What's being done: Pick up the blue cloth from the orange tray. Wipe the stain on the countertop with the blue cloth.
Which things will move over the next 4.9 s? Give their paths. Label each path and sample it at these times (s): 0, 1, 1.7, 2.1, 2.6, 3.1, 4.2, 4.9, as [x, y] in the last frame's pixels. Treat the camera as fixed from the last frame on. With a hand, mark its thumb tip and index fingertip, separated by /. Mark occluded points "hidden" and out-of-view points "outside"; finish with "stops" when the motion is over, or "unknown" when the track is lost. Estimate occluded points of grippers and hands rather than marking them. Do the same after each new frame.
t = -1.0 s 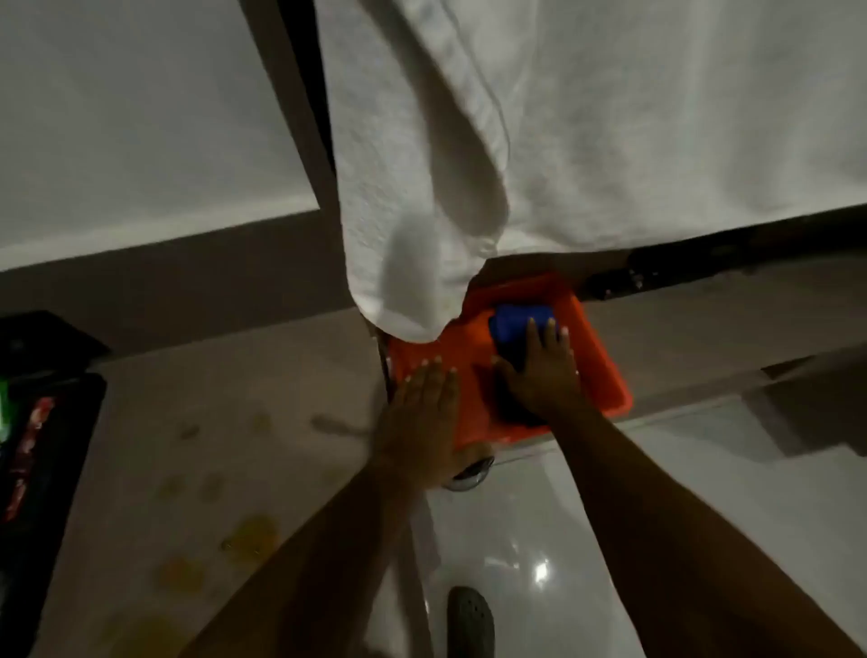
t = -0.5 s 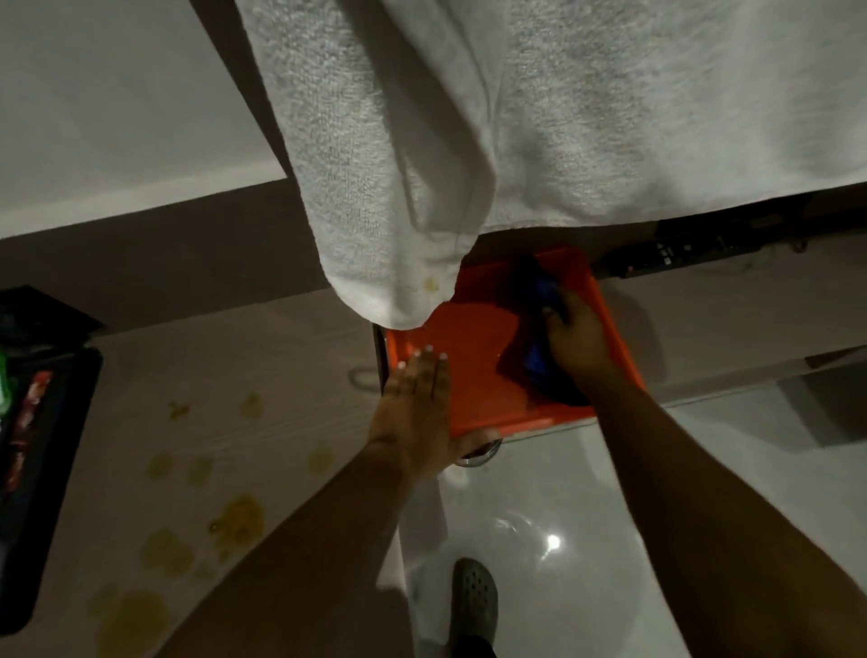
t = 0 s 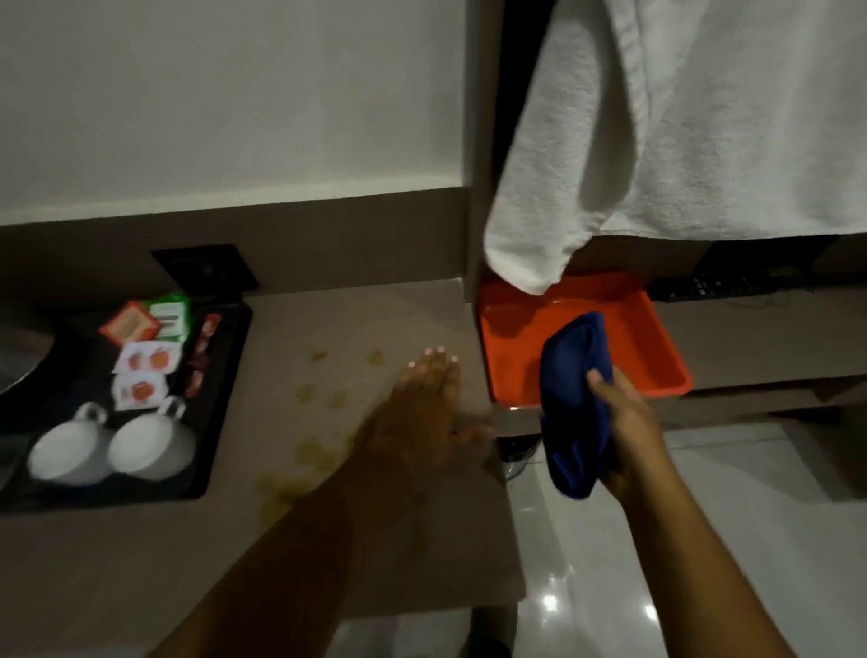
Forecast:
blue cloth: [574, 403] [448, 492] [344, 465] [387, 445] [421, 453] [339, 531] [430, 497] [412, 384]
left hand: [493, 426]/[453, 356] [129, 541]/[66, 527] [130, 535]/[60, 519] [124, 535]/[55, 519] [120, 536]/[51, 515] [120, 540]/[52, 520] [123, 538]/[58, 521] [127, 538]/[60, 520]
right hand: [587, 375]/[576, 357] [413, 479]/[427, 430] [311, 457]/[324, 415] [356, 428]/[381, 392] [390, 434]/[418, 400] [303, 533]/[305, 481] [398, 470]/[435, 437] [382, 373]/[411, 343]

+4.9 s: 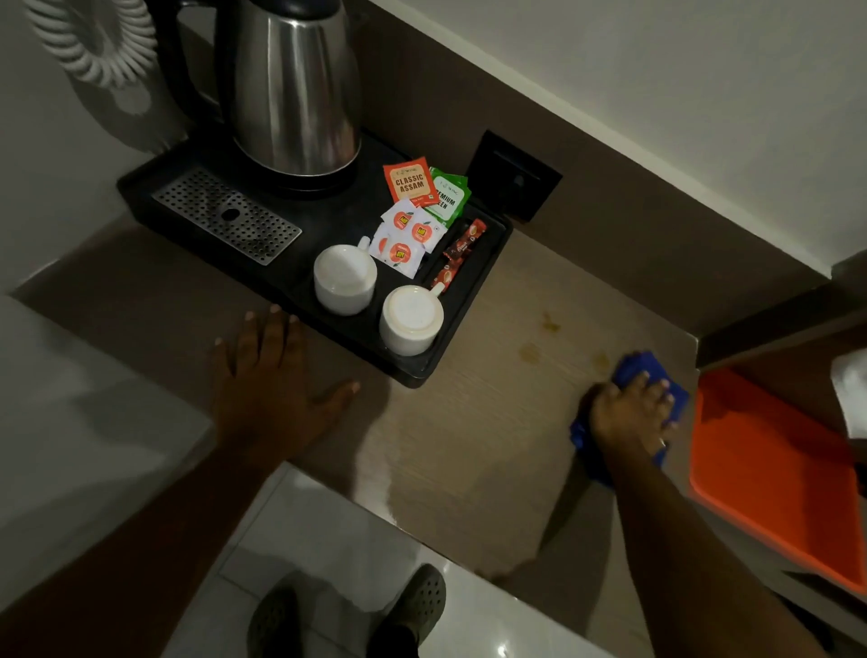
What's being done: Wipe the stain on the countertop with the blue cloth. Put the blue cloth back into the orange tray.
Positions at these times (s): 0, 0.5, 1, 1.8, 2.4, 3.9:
blue cloth: [629, 414] [659, 411] [570, 420] [556, 385] [476, 439] outside
left hand: [352, 385]/[292, 325] [353, 384]/[290, 327] [351, 386]/[290, 330] [350, 386]/[290, 326] [352, 383]/[289, 327] [777, 542]/[769, 468]
right hand: [611, 386]/[647, 376] [640, 385]/[665, 367] [535, 410]/[541, 367] [523, 383]/[527, 339] [434, 421]/[465, 379] outside

